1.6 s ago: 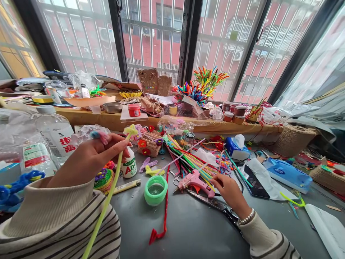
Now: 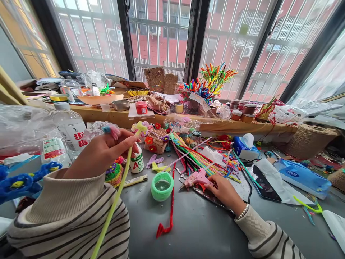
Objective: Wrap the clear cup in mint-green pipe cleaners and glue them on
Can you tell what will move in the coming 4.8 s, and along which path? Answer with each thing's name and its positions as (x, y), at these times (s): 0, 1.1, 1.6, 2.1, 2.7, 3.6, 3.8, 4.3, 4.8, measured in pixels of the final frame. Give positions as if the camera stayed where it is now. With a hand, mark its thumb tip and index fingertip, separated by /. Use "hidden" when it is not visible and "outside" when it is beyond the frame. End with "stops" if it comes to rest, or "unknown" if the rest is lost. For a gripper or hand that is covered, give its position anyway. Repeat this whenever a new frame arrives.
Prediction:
long yellow pipe cleaner: (118, 196) (129, 189) (135, 191) (152, 192) (161, 193) (155, 195) (152, 196) (150, 197) (150, 193)
pink and blue pipe cleaner piece: (112, 131) (125, 133) (137, 135) (157, 140) (171, 144) (167, 145) stops
pink hot glue gun: (198, 178) (227, 166) stops
small silver scissors: (181, 176) (181, 176) (188, 175) (197, 165) (198, 172) (201, 171) (199, 172) (194, 170) (192, 168)
left hand: (139, 138)/(138, 143) (150, 141)/(147, 146) (161, 143)/(158, 148) (181, 153)/(173, 158) (189, 158)/(182, 163) (186, 155)/(182, 159) (185, 159)/(181, 162) (183, 159)/(178, 164) (180, 157)/(176, 162)
right hand: (205, 184)/(206, 183) (181, 177)/(184, 175) (191, 179)/(192, 182) (195, 175)/(197, 173) (199, 190)/(198, 183) (196, 179)/(209, 177) (198, 184)/(205, 181) (195, 181)/(201, 183) (189, 179)/(200, 178)

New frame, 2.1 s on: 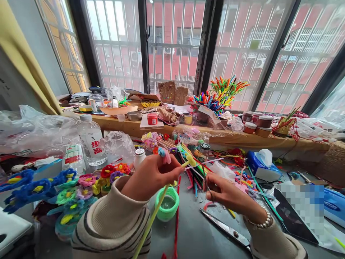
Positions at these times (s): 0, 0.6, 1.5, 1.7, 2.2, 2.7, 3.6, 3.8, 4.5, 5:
long yellow pipe cleaner: (155, 212) (165, 214) (159, 216) (155, 217) (153, 217) (153, 212) (153, 218) (152, 216) (155, 213) (154, 212)
pink and blue pipe cleaner piece: (164, 154) (178, 159) (174, 159) (176, 162) (176, 162) (175, 161) (179, 164) stops
small silver scissors: (206, 183) (206, 193) (210, 192) (208, 193) (201, 190) (200, 186) (200, 191) (200, 189) stops
left hand: (188, 170)/(180, 175) (196, 176)/(189, 182) (193, 172)/(189, 176) (192, 176)/(188, 179) (190, 176)/(185, 181) (188, 174)/(183, 178) (186, 176)/(182, 179) (187, 176)/(182, 179) (192, 176)/(189, 179) (189, 175)/(189, 175)
right hand: (203, 196)/(206, 193) (207, 216)/(206, 206) (204, 201)/(219, 200) (206, 208)/(214, 204) (203, 204)/(209, 206) (196, 200)/(209, 199) (194, 197)/(209, 203) (193, 196)/(208, 203) (201, 203)/(199, 207) (203, 199)/(200, 205)

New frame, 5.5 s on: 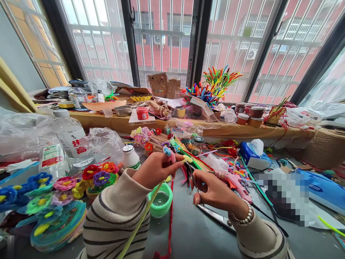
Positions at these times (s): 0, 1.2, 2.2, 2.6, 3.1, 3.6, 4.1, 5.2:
long yellow pipe cleaner: (144, 214) (149, 201) (155, 205) (161, 206) (157, 201) (157, 205) (151, 208) (130, 228)
pink and blue pipe cleaner piece: (169, 153) (163, 150) (178, 160) (180, 160) (172, 155) (176, 157) (174, 158) (164, 160)
small silver scissors: (193, 180) (205, 169) (214, 161) (218, 161) (204, 180) (203, 181) (199, 179) (191, 190)
left hand: (184, 165)/(185, 163) (184, 165)/(185, 164) (196, 175)/(195, 181) (197, 174)/(195, 180) (189, 166)/(187, 170) (192, 170)/(190, 175) (187, 171)/(185, 175) (169, 172)/(166, 178)
right hand: (192, 202)/(194, 190) (209, 182)/(207, 188) (199, 170)/(199, 173) (204, 163)/(204, 170) (214, 190)/(208, 202) (204, 190)/(212, 197) (196, 189)/(209, 193) (186, 203)/(201, 205)

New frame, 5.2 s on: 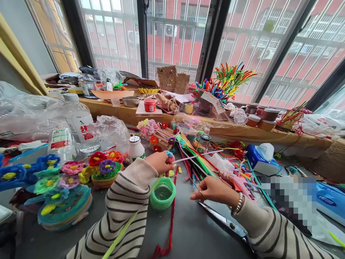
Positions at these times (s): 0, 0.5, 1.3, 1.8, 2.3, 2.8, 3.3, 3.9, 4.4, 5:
long yellow pipe cleaner: (132, 218) (132, 204) (117, 102) (155, 144) (157, 144) (157, 147) (157, 145) stops
pink and blue pipe cleaner piece: (170, 155) (153, 152) (37, 124) (153, 144) (154, 144) (165, 163) (173, 158) (179, 158) (180, 157) (173, 153)
small silver scissors: (195, 187) (184, 189) (182, 187) (179, 189) stops
cup wrapped in mint-green pipe cleaners: (163, 194) (163, 194) (163, 194) (163, 194) (163, 194) (163, 193) (170, 186) (177, 182) (179, 183) (188, 177)
left hand: (174, 167)/(170, 172) (154, 168)/(150, 169) (105, 111)/(108, 110) (163, 154)/(161, 154) (154, 158)/(153, 159) (166, 173)/(164, 169) (167, 170)/(168, 173) (176, 162)/(172, 165) (177, 163)/(173, 165) (185, 172)/(194, 163)
right hand: (189, 200)/(204, 203) (179, 205)/(193, 199) (178, 201)/(191, 198) (177, 190)/(181, 190) unknown

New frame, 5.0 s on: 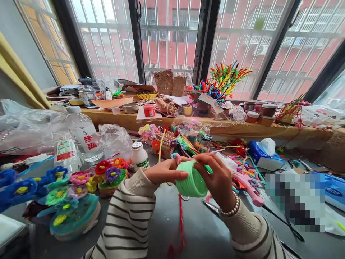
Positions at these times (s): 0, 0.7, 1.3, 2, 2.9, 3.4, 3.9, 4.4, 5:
cup wrapped in mint-green pipe cleaners: (192, 179) (195, 162) (168, 142) (171, 144) (179, 147) stops
left hand: (189, 175)/(197, 165) (198, 174)/(193, 151) (155, 138)/(174, 137) (160, 141)/(177, 140) (170, 146)/(184, 143) (167, 145)/(182, 141) (170, 144)/(183, 142) (184, 156)/(184, 142) (183, 155)/(183, 143)
right hand: (197, 165)/(195, 161) (201, 155)/(198, 162) (178, 174)/(179, 170) (190, 163)/(189, 163) (187, 163)/(189, 160) (190, 160)/(191, 158) (192, 154)/(192, 156) (191, 155)/(192, 158) (192, 155)/(193, 158)

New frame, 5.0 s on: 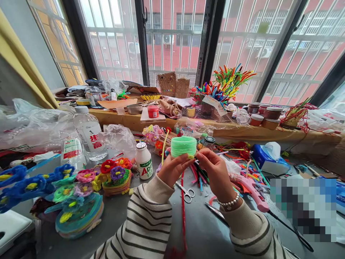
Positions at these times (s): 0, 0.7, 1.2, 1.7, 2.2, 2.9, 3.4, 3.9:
cup wrapped in mint-green pipe cleaners: (183, 147) (162, 137) (167, 139) (172, 140) (183, 145) (160, 136) (180, 145) (189, 152)
small yellow pipe cleaner snippet: (191, 156) (206, 160) (181, 195) stops
left hand: (187, 155)/(187, 143) (163, 140)/(166, 136) (165, 141)/(170, 136) (170, 143)/(174, 140) (185, 151)/(186, 145) (150, 137)/(168, 134) (171, 144)/(186, 141) (176, 152)/(190, 146)
right hand: (196, 155)/(197, 158) (206, 158)/(208, 160) (193, 178)/(193, 176) (194, 160)/(193, 160) (194, 158)/(202, 153) (192, 180)/(196, 183) (195, 161)/(197, 152) (200, 158)/(198, 159)

